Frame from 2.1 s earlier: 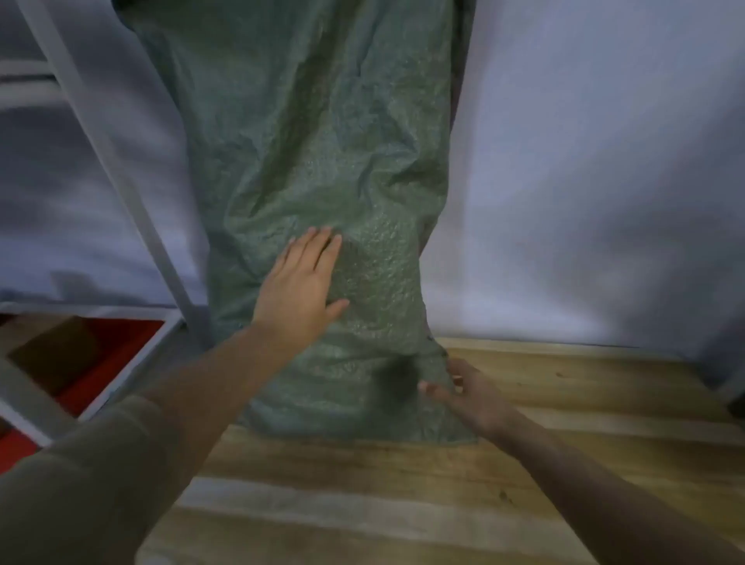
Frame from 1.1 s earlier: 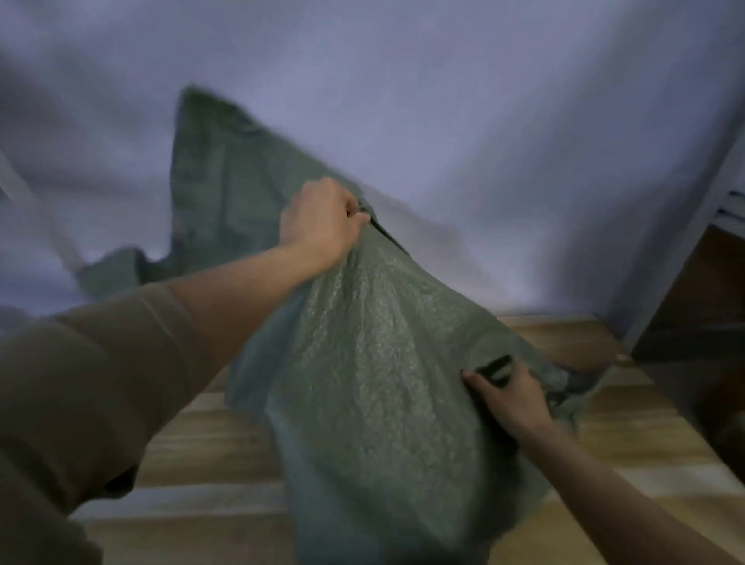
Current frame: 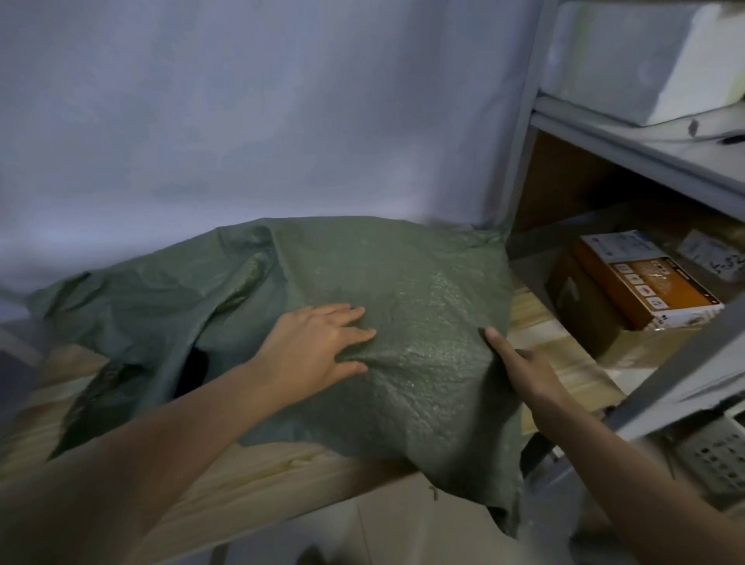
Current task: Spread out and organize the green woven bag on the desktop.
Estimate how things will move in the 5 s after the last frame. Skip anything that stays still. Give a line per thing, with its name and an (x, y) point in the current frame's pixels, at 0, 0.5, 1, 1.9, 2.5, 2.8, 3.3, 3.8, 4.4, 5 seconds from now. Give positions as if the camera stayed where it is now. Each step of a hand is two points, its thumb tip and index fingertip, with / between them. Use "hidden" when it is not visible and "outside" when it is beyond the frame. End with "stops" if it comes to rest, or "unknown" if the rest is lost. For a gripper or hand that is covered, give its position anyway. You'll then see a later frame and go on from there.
green woven bag: (332, 332) (342, 332) (335, 310) (200, 261) (157, 257) (160, 247) (164, 229) (182, 118) (213, 188) (233, 212)
left hand: (372, 366)/(380, 323) (330, 314)/(330, 312) (311, 236)/(298, 214) outside (4, 187)/outside (59, 219)/outside (9, 93)/(3, 87) outside outside (101, 77)/(77, 70)
right hand: (489, 332)/(486, 358) (477, 377)/(479, 387) (451, 302)/(456, 307) (280, 158)/(284, 126) (247, 124)/(260, 136) (215, 100)/(225, 108) (197, 16)/(207, 30) outside outside (317, 6)/(307, 2)

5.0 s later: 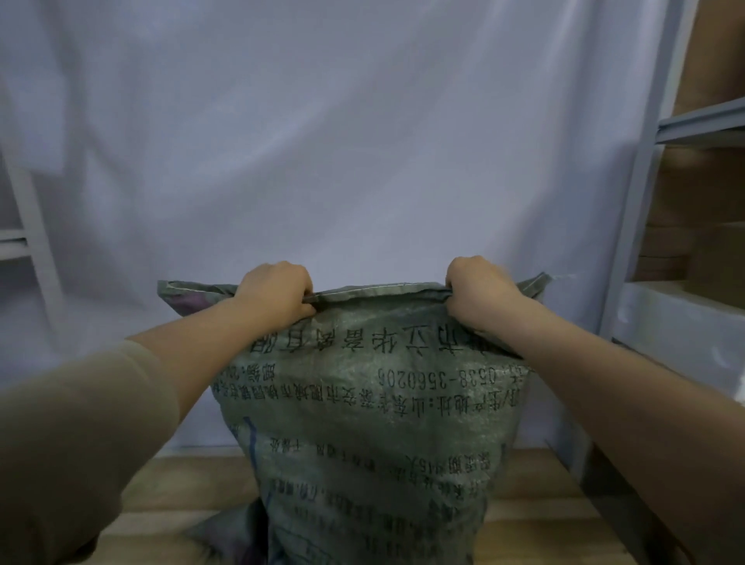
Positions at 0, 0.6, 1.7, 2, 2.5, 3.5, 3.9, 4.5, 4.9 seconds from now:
green woven bag: (372, 414) (377, 425) (349, 404) (363, 415) (354, 334) (332, 326) (329, 307) (332, 329) (329, 332)
left hand: (318, 308)/(303, 300) (315, 327)/(299, 305) (311, 356)/(313, 311) (319, 334)/(312, 330) (306, 240)/(301, 243) (288, 256)/(283, 259) (282, 214)/(279, 219) (288, 260)/(242, 224) (246, 295)/(241, 270)
right hand: (466, 296)/(465, 299) (430, 318)/(435, 314) (387, 329)/(422, 315) (423, 321)/(427, 320) (406, 219)/(399, 225) (384, 231)/(379, 240) (376, 197)/(375, 195) (377, 271)/(409, 246) (387, 256)/(398, 237)

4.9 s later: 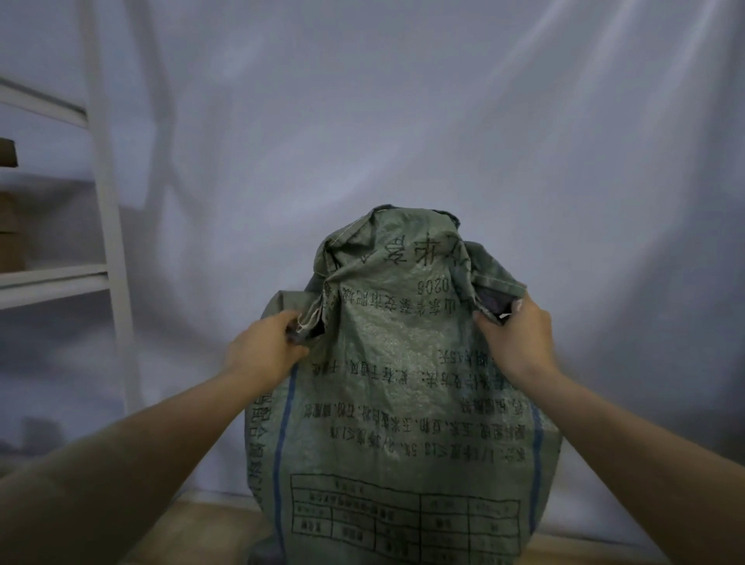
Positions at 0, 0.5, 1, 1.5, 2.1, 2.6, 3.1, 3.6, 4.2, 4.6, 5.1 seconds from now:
green woven bag: (402, 402) (398, 412) (392, 431) (391, 446) (400, 344) (400, 335) (399, 348) (401, 368) (400, 314) (394, 303) (392, 360)
left hand: (307, 348)/(303, 318) (334, 385)/(306, 319) (314, 359)/(277, 350) (305, 372)/(295, 395) (330, 257)/(344, 272) (326, 251)/(341, 267) (314, 274)/(300, 266) (326, 278)/(320, 280) (350, 201)/(339, 203) (352, 183)/(335, 186) (412, 257)/(380, 277)
right hand: (478, 312)/(491, 289) (489, 341)/(451, 298) (449, 363)/(459, 356) (469, 380)/(482, 394) (478, 227)/(478, 240) (477, 227)/(480, 247) (486, 245)/(488, 259) (471, 272)/(483, 287) (480, 185)/(478, 202) (479, 149)/(476, 162) (424, 237)/(431, 253)

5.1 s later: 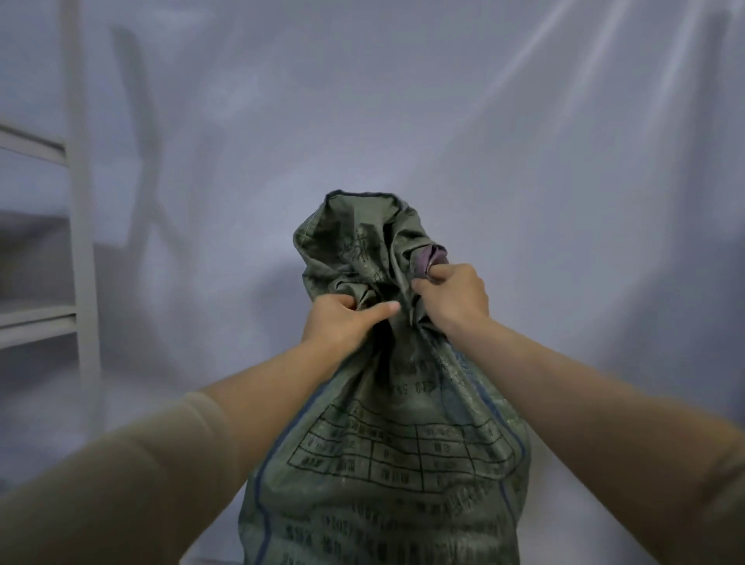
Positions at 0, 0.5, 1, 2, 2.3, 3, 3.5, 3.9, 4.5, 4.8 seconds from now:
green woven bag: (384, 414) (384, 439) (370, 416) (373, 439) (369, 424) (368, 467) (363, 489) (367, 499) (374, 449) (374, 435)
left hand: (404, 300)/(370, 320) (382, 321)/(372, 326) (343, 293)/(340, 306) (335, 336)/(321, 341) (318, 294)/(310, 293) (298, 393)/(297, 390) (319, 393)/(311, 399) (268, 434)/(292, 402) (293, 312)/(303, 313) (299, 288)/(310, 287)
right hand: (416, 277)/(424, 294) (421, 370)/(450, 350) (449, 326)/(447, 331) (446, 365)/(442, 371) (414, 361)/(429, 348) (445, 360)/(456, 379) (427, 367)/(434, 393) (416, 390)/(416, 390) (441, 317)/(435, 329) (444, 295)/(435, 304)

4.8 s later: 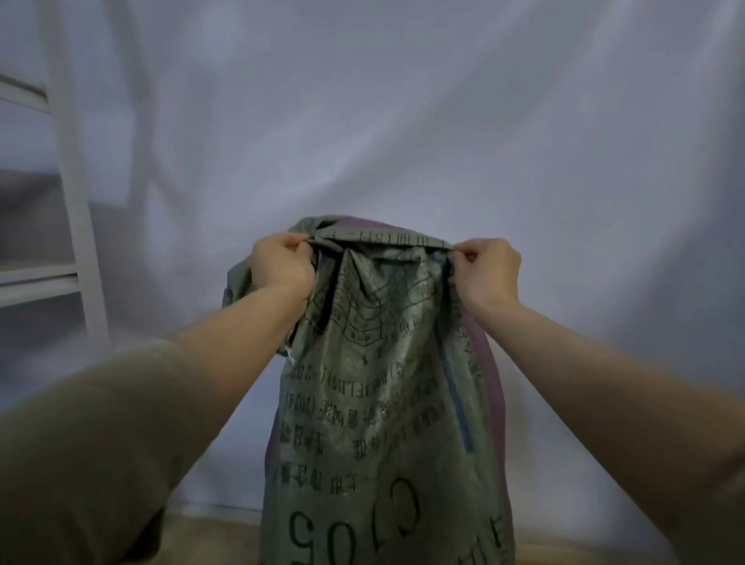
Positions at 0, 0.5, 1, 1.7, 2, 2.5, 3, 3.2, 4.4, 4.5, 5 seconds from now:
green woven bag: (382, 396) (379, 436) (380, 449) (372, 447) (373, 411) (383, 396) (393, 421) (390, 414) (395, 406) (395, 410) (383, 407)
left hand: (302, 245)/(314, 244) (318, 314)/(317, 315) (361, 415)/(332, 348) (321, 359)/(309, 354) (325, 283)/(314, 286) (332, 258)/(320, 261) (331, 308)/(321, 309) (331, 313)/(319, 313) (332, 287)/(318, 286) (332, 293)/(317, 294) (317, 300)/(306, 297)
right hand: (458, 253)/(448, 263) (407, 340)/(430, 348) (423, 327)/(438, 337) (422, 354)/(425, 332) (438, 263)/(437, 262) (448, 238)/(447, 242) (423, 323)/(438, 274) (424, 340)/(426, 325) (429, 291)/(438, 288) (430, 298)/(439, 298) (445, 305)/(434, 307)

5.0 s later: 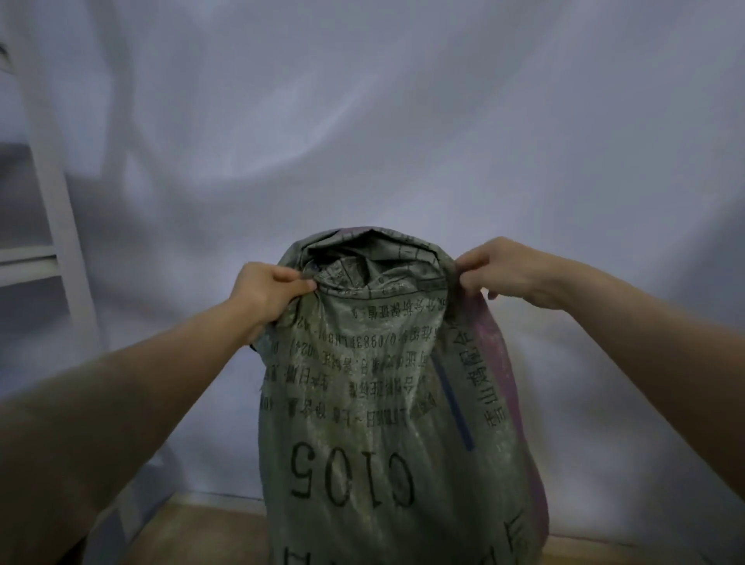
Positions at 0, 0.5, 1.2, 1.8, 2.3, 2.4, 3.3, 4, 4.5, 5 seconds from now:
green woven bag: (393, 402) (390, 425) (392, 428) (371, 374) (384, 361) (377, 390) (381, 415) (376, 406) (352, 360) (354, 365)
left hand: (319, 282)/(307, 279) (342, 251)/(339, 292) (357, 293)/(331, 288) (324, 205)/(308, 215) (330, 203)/(323, 217) (323, 237)/(314, 247) (361, 394)/(337, 297) (325, 280)/(321, 280) (310, 233)/(307, 232) (311, 252)/(307, 251)
right hand: (465, 287)/(451, 290) (420, 312)/(432, 317) (447, 383)/(451, 364) (456, 256)/(444, 261) (458, 254)/(448, 258) (447, 292)/(444, 296) (464, 261)/(462, 257) (441, 264)/(420, 250) (446, 218)/(427, 202) (458, 228)/(437, 223)

